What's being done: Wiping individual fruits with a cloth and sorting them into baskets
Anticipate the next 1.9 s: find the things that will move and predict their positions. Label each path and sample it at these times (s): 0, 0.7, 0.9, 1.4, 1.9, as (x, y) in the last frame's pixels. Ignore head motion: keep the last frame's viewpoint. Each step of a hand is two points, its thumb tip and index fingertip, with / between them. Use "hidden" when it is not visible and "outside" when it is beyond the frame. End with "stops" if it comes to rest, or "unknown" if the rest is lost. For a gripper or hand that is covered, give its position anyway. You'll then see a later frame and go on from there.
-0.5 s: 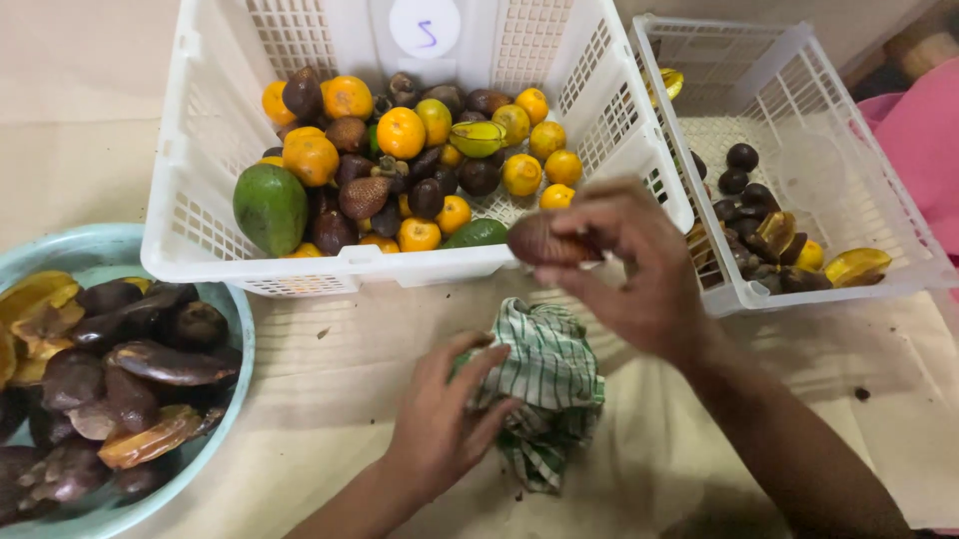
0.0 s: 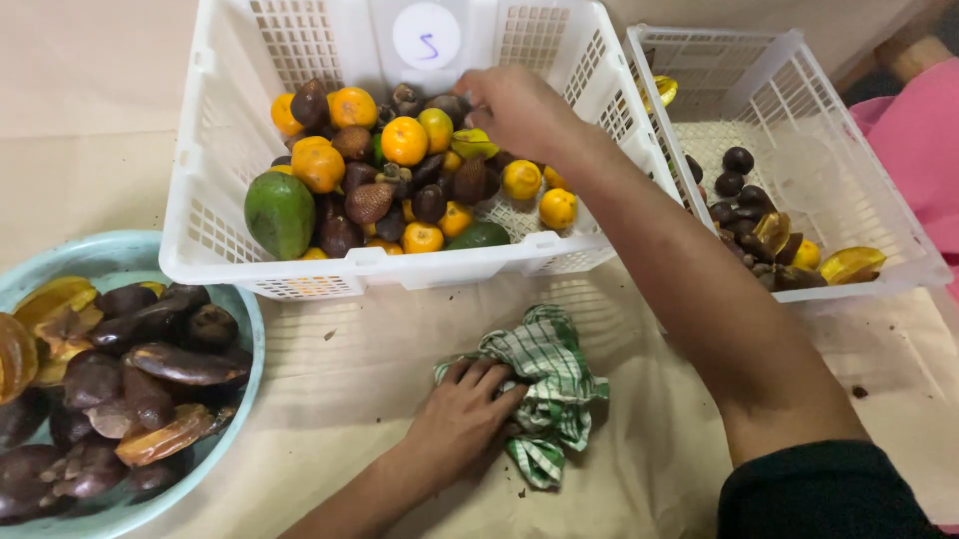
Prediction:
dark round fruit: (737, 160) (737, 160) (739, 161) (796, 69) (515, 353)
green and white checked cloth: (542, 389) (543, 390) (544, 391) (548, 391) (529, 419)
left hand: (510, 422)/(525, 389) (521, 423)/(523, 392) (522, 424)/(525, 391) (524, 429)/(528, 388) (505, 385)/(494, 341)
right hand: (472, 117)/(455, 90) (771, 172)/(766, 132) (740, 177)/(726, 133) (787, 83)/(816, 47) (519, 377)/(539, 331)

